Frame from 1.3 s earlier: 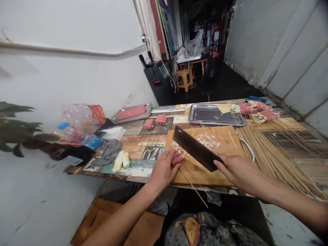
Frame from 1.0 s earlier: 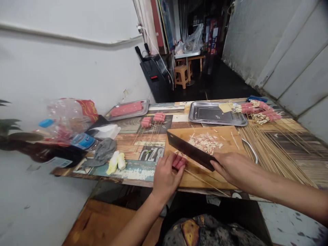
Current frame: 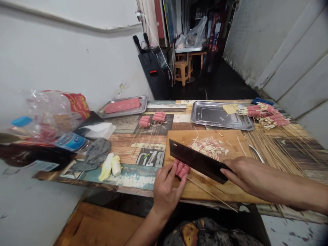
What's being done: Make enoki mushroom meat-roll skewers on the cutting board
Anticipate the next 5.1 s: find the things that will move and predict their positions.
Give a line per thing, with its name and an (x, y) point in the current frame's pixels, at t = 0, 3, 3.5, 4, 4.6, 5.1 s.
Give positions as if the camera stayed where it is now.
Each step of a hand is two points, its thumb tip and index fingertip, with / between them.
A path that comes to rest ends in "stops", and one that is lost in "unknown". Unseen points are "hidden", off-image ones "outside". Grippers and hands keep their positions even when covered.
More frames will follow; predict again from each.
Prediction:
black cleaver: (199, 162) hidden (243, 163) (267, 157) (221, 164) (217, 173)
enoki meat-roll skewer: hidden hidden (290, 100) (232, 159) (198, 182) (203, 184)
left hand: (182, 174)/(181, 164) (294, 125)/(287, 118) (299, 107)/(294, 109) (220, 176)/(206, 174) (176, 180)/(174, 180) (199, 192)/(203, 182)
right hand: (222, 168)/(228, 178) (226, 177)/(238, 183) (249, 181)/(253, 190) (280, 183)/(275, 193) (256, 184)/(260, 195) (252, 190)/(262, 201)

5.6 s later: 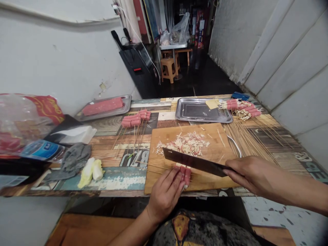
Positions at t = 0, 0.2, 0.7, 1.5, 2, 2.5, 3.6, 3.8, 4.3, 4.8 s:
black cleaver: (196, 163) (196, 164) (196, 164) (200, 143) (223, 147) (213, 152) (193, 164) (192, 164) (192, 163) (179, 161)
enoki meat-roll skewer: (184, 175) (184, 175) (184, 175) (184, 177) (183, 174) (175, 174) stops
left hand: (181, 184)/(186, 176) (181, 183)/(185, 175) (181, 183)/(186, 175) (174, 181)/(180, 171) (172, 174)/(183, 167) (165, 173)/(173, 167) (175, 183)/(176, 175) stops
right hand: (223, 171)/(233, 180) (224, 171)/(233, 181) (223, 170)/(233, 180) (222, 160)/(226, 169) (239, 166)/(249, 181) (235, 172)/(241, 184) (218, 172)/(228, 178) (216, 170)/(227, 177) (214, 170)/(224, 177) (201, 165)/(207, 171)

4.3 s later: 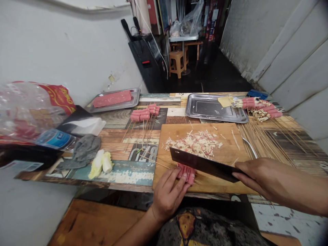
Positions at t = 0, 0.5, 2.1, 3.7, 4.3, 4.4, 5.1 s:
black cleaver: (205, 165) (190, 160) (235, 151) outside (216, 166) (214, 166) (214, 169)
enoki meat-roll skewer: hidden hidden hidden (247, 115) (195, 177) (196, 178) (199, 178)
left hand: (185, 183)/(187, 176) (186, 183)/(189, 176) (139, 116)/(133, 115) (229, 124)/(227, 123) (179, 179)/(178, 175) (181, 184)/(183, 176) (190, 190)/(196, 183)
right hand: (232, 175)/(242, 183) (215, 167)/(221, 174) (256, 175)/(247, 178) outside (253, 185)/(261, 194) (252, 184)/(261, 193) (250, 181)/(262, 190)

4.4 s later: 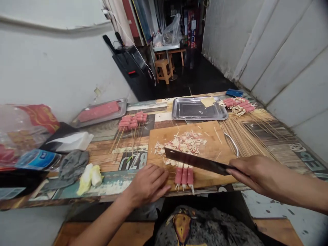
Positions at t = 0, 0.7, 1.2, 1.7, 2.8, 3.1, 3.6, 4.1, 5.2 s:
black cleaver: (197, 161) (197, 164) (196, 163) (183, 163) (202, 153) (194, 165) (191, 166) (191, 165) (178, 153)
left hand: (171, 184)/(171, 176) (180, 188)/(184, 180) (180, 188)/(183, 180) (180, 187)/(184, 180) (164, 177)/(167, 182) (173, 183)/(176, 174) (176, 187)/(178, 180) stops
right hand: (228, 171)/(238, 178) (226, 169)/(238, 175) (224, 165)/(235, 173) (209, 164)/(218, 169) (229, 168)/(232, 173) (224, 175)/(233, 181) (218, 168)/(232, 175) (219, 165)/(233, 173) (202, 160)/(207, 164)

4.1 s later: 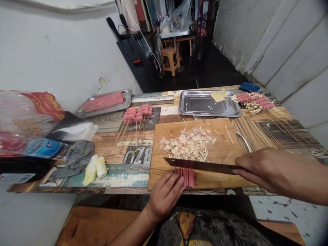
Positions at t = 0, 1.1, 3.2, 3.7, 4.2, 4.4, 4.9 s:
black cleaver: (201, 166) (186, 152) hidden hidden outside (321, 161) (202, 163)
enoki meat-roll skewer: hidden hidden hidden hidden (264, 96) (240, 145) (186, 176)
left hand: (181, 187)/(184, 180) (182, 187)/(186, 179) (255, 98)/(244, 106) unknown
right hand: (234, 171)/(249, 180) (213, 162)/(217, 166) unknown

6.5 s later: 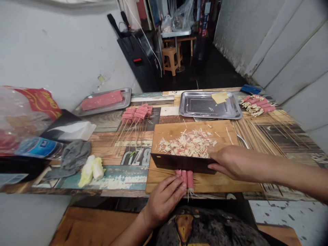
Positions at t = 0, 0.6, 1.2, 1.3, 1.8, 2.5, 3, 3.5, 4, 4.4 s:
black cleaver: (184, 163) (214, 140) (203, 160) (202, 162) (197, 171) (196, 168) (195, 140) (227, 146) (232, 147) (230, 146)
enoki meat-roll skewer: (186, 179) (183, 178) (182, 176) (181, 177) (182, 176) (182, 176) (182, 177) (181, 176) (134, 114) hidden
left hand: (182, 193)/(186, 186) (164, 182)/(177, 175) (166, 168)/(170, 169) (167, 171)/(174, 165) (177, 189)/(181, 183) (176, 190)/(181, 183) (174, 190)/(180, 184) (160, 179)/(173, 170) (130, 128)/(129, 119) (136, 117)/(127, 114)
right hand: (211, 166)/(217, 168) (246, 164)/(246, 168) (239, 179)/(239, 181) (236, 181)/(240, 184) (231, 186)/(242, 192) (228, 178)/(241, 185) (225, 162)/(226, 162) (247, 172)/(244, 173) (252, 175)/(242, 171) (255, 172)/(246, 179)

